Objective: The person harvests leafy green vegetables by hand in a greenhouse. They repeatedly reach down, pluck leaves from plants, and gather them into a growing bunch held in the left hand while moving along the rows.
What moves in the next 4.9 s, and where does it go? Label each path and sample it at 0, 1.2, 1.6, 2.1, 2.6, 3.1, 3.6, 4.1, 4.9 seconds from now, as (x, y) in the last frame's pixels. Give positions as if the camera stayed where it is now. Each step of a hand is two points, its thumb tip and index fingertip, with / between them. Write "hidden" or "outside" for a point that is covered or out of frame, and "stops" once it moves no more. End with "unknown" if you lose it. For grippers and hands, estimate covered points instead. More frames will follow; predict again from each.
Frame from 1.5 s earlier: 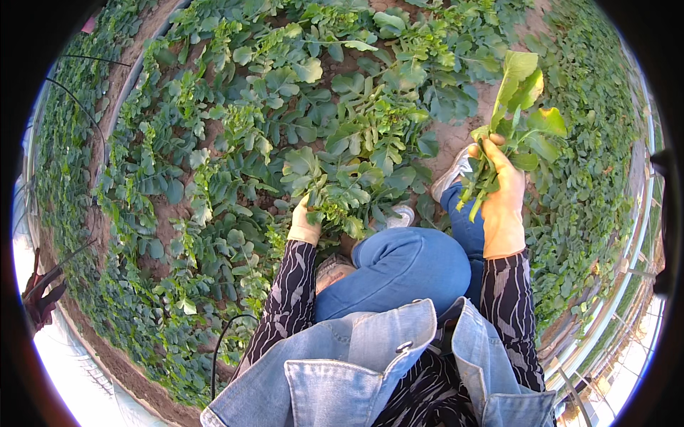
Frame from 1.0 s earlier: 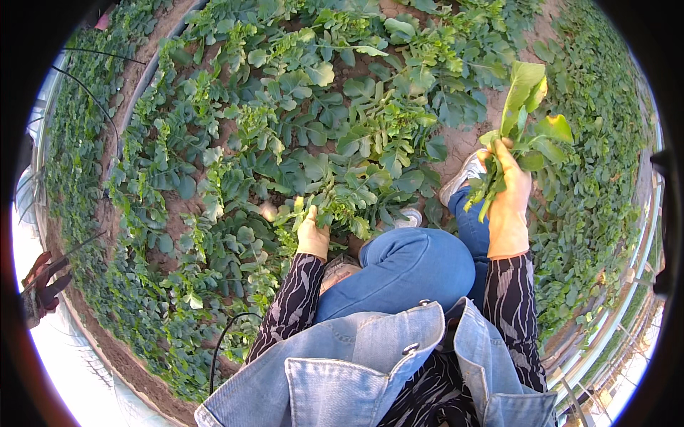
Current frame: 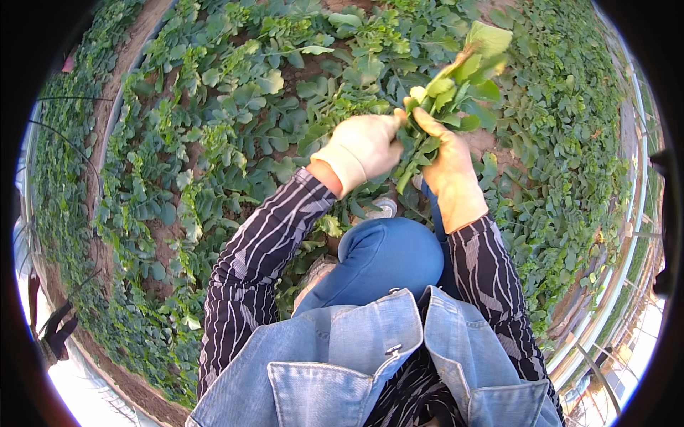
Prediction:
bunch of leafy greens: (447, 105) (470, 104) (470, 104) (457, 112) (474, 118) (474, 123) (471, 122) (472, 124) (478, 132)
lobed green leaf with a withered brown tip: (438, 88) (464, 84) (464, 85) (458, 95) hidden hidden hidden hidden hidden
left hand: (400, 143)/(397, 125) (343, 143)/(336, 141) (348, 129)/(346, 134) (407, 125)/(419, 106) (349, 190)/(359, 183) (316, 182)/(316, 181) (326, 192)/(328, 189) (327, 195)/(318, 186) (323, 164)/(321, 164)
right hand: (416, 115)/(416, 109) (436, 115)/(447, 98) (437, 115)/(444, 104) (424, 109)/(426, 103) (451, 110)/(456, 102) (448, 118)/(455, 108) (447, 117)/(452, 108) (450, 118)/(456, 107) (454, 130)/(461, 117)

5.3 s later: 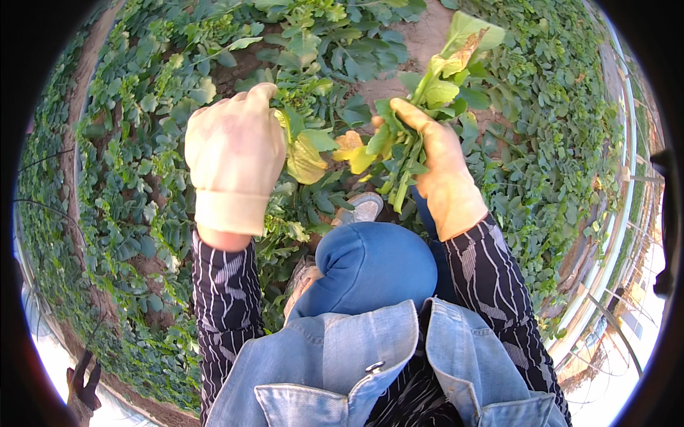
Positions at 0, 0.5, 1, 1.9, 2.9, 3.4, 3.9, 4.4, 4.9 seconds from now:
bunch of leafy greens: (430, 109) (432, 104) (463, 103) (470, 111) (462, 108) (453, 103) (452, 103) (444, 106) (438, 105)
green leaf stalk with yellowing lobes: (299, 139) (391, 35) hidden hidden hidden hidden hidden hidden hidden
pale yellow-green leaf piece: (307, 161) (287, 190) stops
left hand: (261, 108)/(271, 89) (342, 20)/outside (305, 210)/(312, 198) (306, 207)/(309, 210) (308, 229)/(305, 218) (259, 242)/(258, 231) (257, 216)/(261, 206) (274, 215)/(278, 209) (286, 220)/(288, 215)
right hand: (397, 100)/(388, 103) (415, 84)/(378, 85) (449, 84)/(444, 75) (451, 106)/(449, 97) (443, 104)/(445, 95) (432, 101)/(436, 91) (429, 98)/(433, 89) (418, 103)/(425, 92) (411, 106)/(414, 96)

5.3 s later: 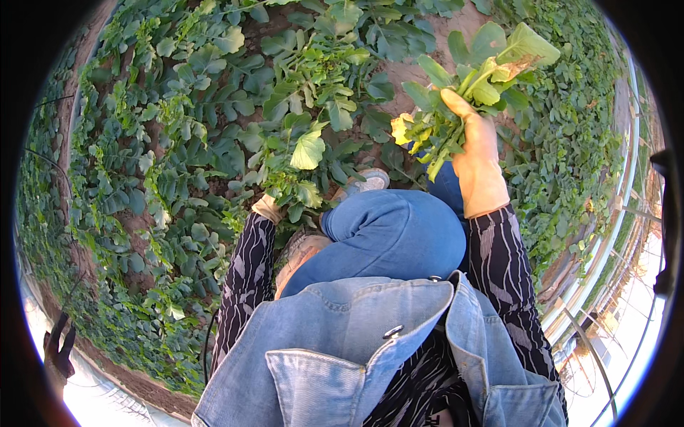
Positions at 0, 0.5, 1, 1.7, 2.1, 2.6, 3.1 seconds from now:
left hand: (294, 190)/(294, 184) (295, 189)/(294, 181) (297, 193)/(295, 185) (292, 192)/(288, 182) (285, 203)/(280, 195) (284, 192)/(280, 180) (265, 188)/(267, 177)

